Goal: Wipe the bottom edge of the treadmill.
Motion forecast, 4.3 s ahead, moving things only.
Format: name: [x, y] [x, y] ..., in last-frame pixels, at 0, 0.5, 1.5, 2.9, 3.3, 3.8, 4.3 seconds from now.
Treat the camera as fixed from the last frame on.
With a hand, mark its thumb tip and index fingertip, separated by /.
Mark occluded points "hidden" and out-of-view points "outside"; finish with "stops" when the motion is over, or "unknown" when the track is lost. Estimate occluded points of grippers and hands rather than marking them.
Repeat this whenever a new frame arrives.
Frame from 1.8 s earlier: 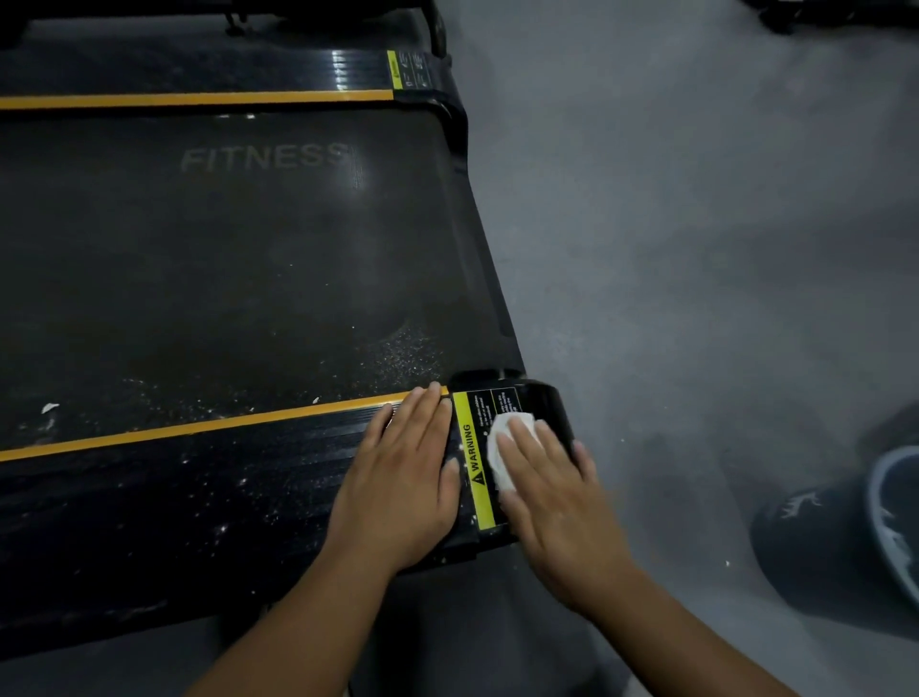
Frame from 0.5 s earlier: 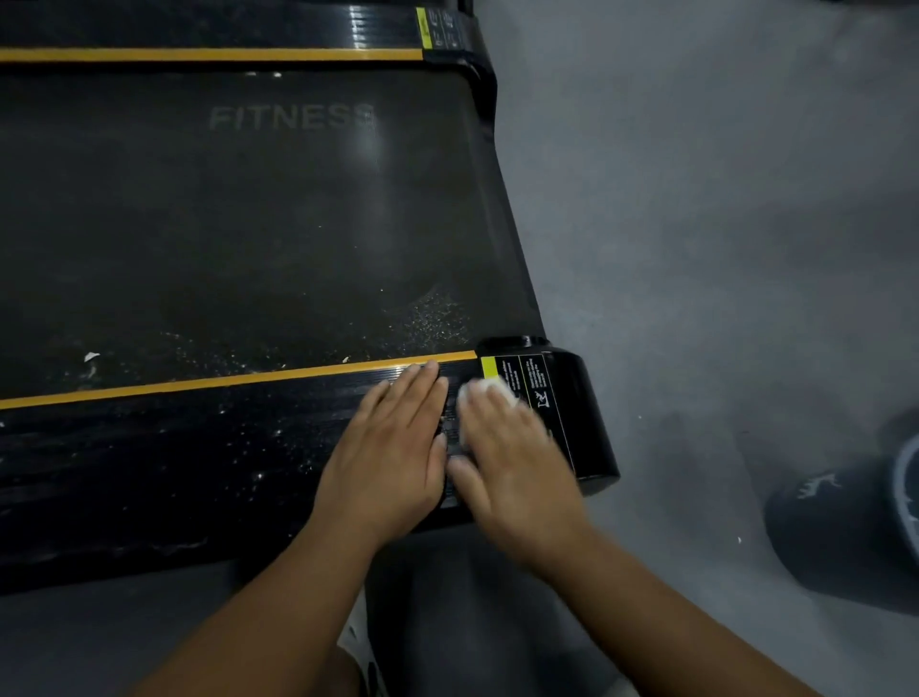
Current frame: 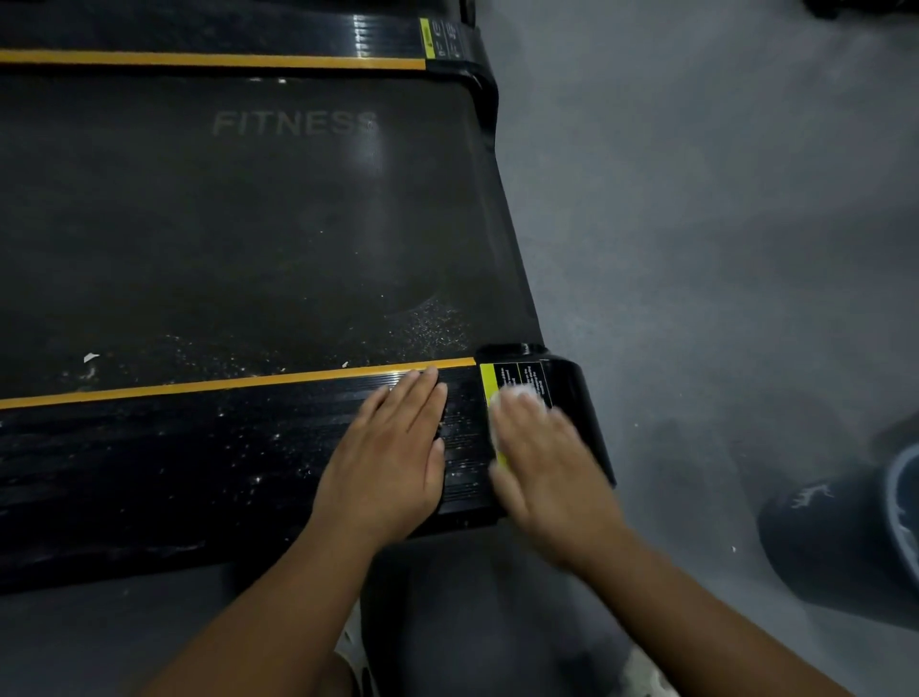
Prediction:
white cleaning wipe: [517, 402] [514, 382] [436, 409] [442, 422] [443, 437] [443, 433] [427, 410]
left hand: [441, 436]/[439, 379] [440, 438]/[440, 382] [380, 450]/[371, 391] [365, 446]/[359, 394] [344, 464]/[343, 405] stops
right hand: [496, 463]/[501, 399] [481, 428]/[496, 369] [397, 493]/[414, 429] [445, 465]/[438, 428] [424, 454]/[402, 426] [442, 421]/[470, 412] [424, 427]/[435, 389]

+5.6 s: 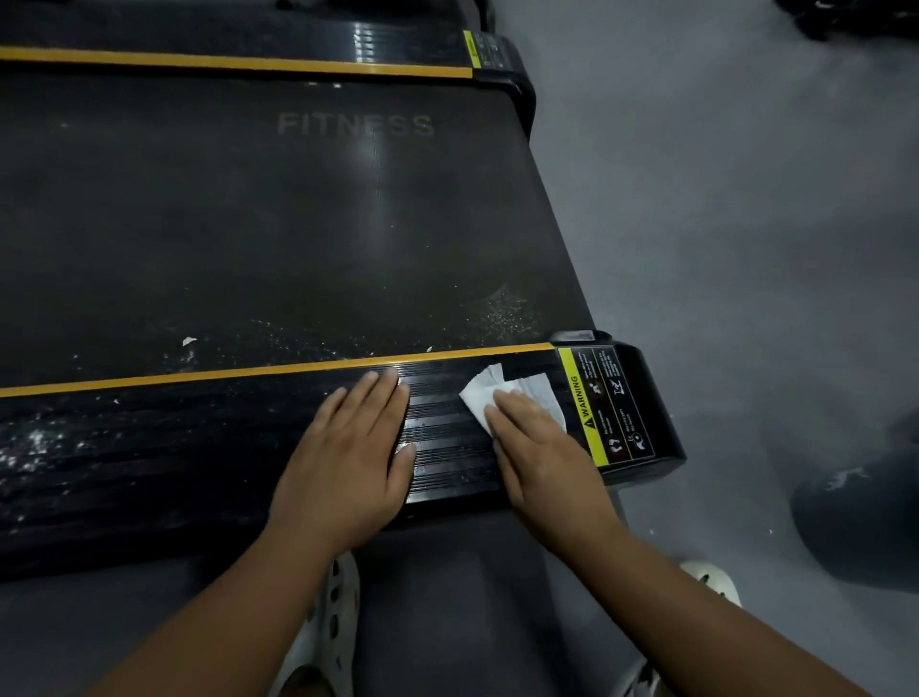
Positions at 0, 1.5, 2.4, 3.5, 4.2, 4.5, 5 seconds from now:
white cleaning wipe: [511, 400] [545, 405] [524, 379] [503, 435] [526, 391] [497, 408] [529, 382]
left hand: [409, 443]/[397, 387] [408, 442]/[397, 386] [446, 442]/[443, 389] stops
right hand: [496, 440]/[489, 413] [516, 444]/[534, 408] [474, 421]/[502, 376] [460, 509]/[477, 439] [543, 439]/[537, 428] [523, 459]/[500, 432] [533, 422]/[520, 398]

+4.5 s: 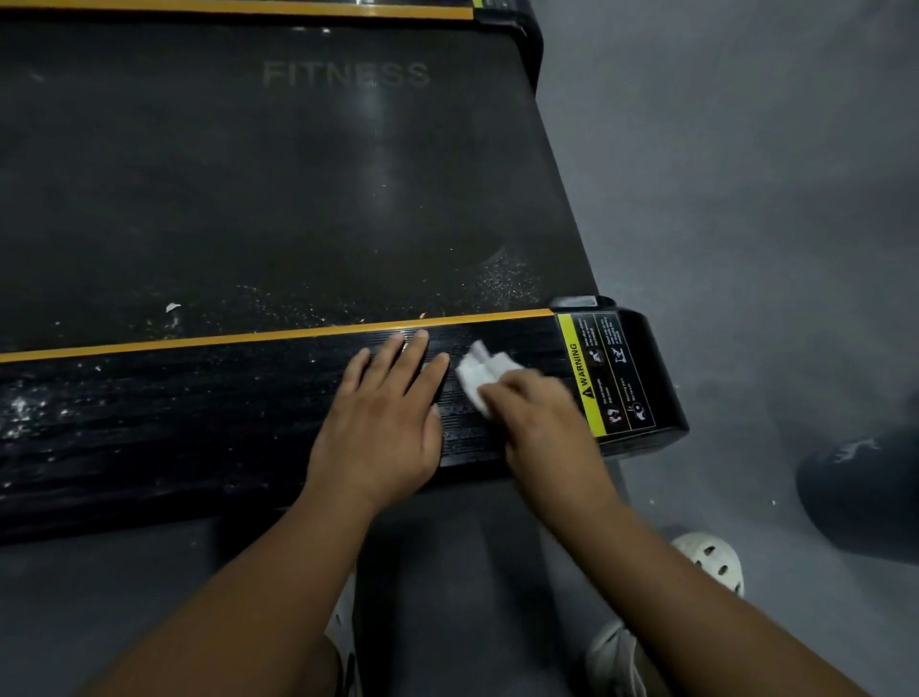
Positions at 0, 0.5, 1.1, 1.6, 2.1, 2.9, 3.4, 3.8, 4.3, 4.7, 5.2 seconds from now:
white cleaning wipe: [491, 377] [526, 350] [529, 349] [499, 366] [514, 372] [556, 351] [487, 375] [437, 359] [446, 381] [448, 364] [482, 354]
left hand: [433, 407]/[434, 356] [434, 406]/[433, 357] [434, 407]/[434, 356] [434, 408]/[435, 356] [435, 406]/[434, 357] [433, 407]/[433, 355] [404, 399]/[404, 337] [355, 403]/[354, 345] stops
right hand: [517, 429]/[495, 402] [530, 392]/[516, 367] [539, 389]/[528, 366] [506, 406]/[492, 386] [475, 429]/[481, 385] [503, 401]/[529, 351] [524, 417]/[510, 386] [438, 376]/[436, 353] [410, 427]/[433, 367] [412, 409]/[435, 354] [425, 386]/[461, 333]

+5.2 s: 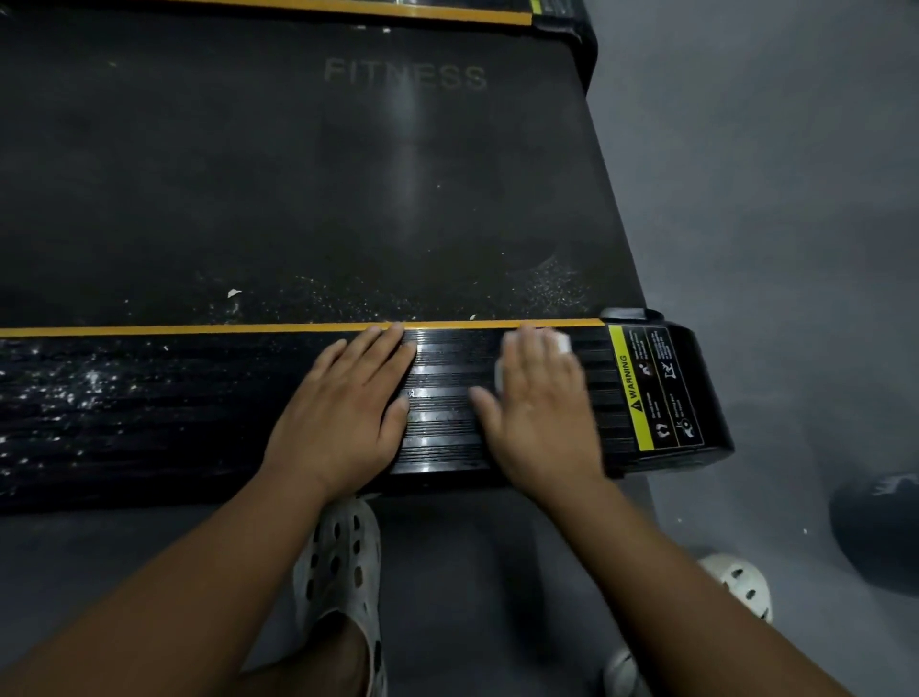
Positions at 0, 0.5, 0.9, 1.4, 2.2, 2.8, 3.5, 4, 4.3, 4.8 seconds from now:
white cleaning wipe: [533, 359] [481, 392] [491, 383] [518, 380] [517, 399] [528, 382] [510, 384] [521, 415] [523, 395] [535, 350]
left hand: [404, 395]/[407, 340] [408, 397]/[406, 354] [481, 376]/[464, 353] [493, 371]/[505, 377] [488, 363]/[498, 359] [426, 320]/[425, 338] [394, 380]/[386, 333] [390, 390]/[380, 339] stops
right hand: [477, 387]/[511, 337] [494, 401]/[501, 415] [515, 381]/[514, 377] [539, 380]/[551, 383] [547, 366]/[542, 365] [595, 345]/[607, 301] [451, 421]/[474, 367] [489, 438]/[481, 397] [499, 404]/[515, 383] [483, 369]/[502, 323]

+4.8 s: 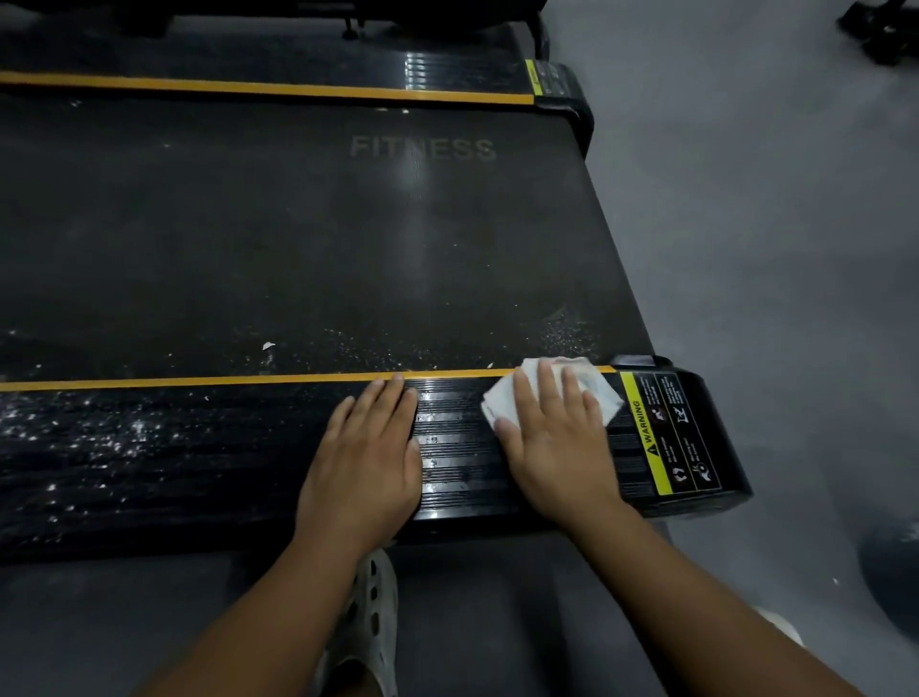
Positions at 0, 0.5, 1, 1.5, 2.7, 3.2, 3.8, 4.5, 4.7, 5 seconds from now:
white cleaning wipe: [551, 397] [532, 413] [539, 409] [516, 411] [533, 411] [489, 403] [494, 410] [453, 451] [419, 430] [453, 409]
left hand: [414, 436]/[405, 392] [413, 436]/[406, 391] [413, 439]/[405, 394] [429, 479]/[422, 424] [382, 466]/[374, 405] [380, 466]/[375, 407] [344, 467]/[342, 403] stops
right hand: [503, 415]/[519, 371] [525, 462]/[514, 416] [515, 434]/[515, 438] [482, 429]/[498, 398] [486, 433]/[493, 384] [425, 422]/[450, 372] [471, 442]/[464, 391] [418, 475]/[425, 424] [373, 445]/[381, 396] [409, 416]/[425, 366]

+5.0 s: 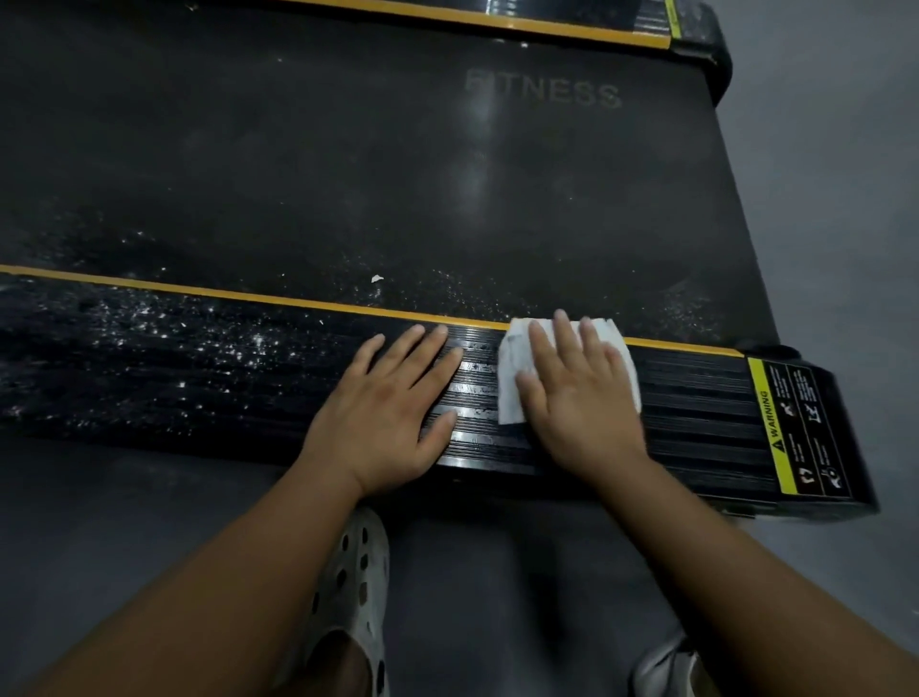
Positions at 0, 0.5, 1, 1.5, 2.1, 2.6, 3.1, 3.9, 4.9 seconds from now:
white cleaning wipe: [567, 369] [514, 413] [563, 410] [523, 410] [480, 399] [449, 395] [510, 365] [486, 356] [427, 421]
left hand: [449, 410]/[450, 349] [450, 409]/[450, 347] [448, 410]/[448, 347] [445, 413]/[445, 339] [404, 418]/[397, 347] [404, 422]/[398, 350] [405, 417]/[398, 346] [404, 421]/[399, 349] [354, 395]/[356, 325]
right hand: [526, 370]/[537, 322] [472, 444]/[471, 392] [529, 428]/[525, 377] [524, 412]/[516, 379] [448, 452]/[433, 411] [430, 440]/[440, 378] [474, 398]/[472, 353] [440, 366]/[435, 346] [387, 436]/[410, 387]

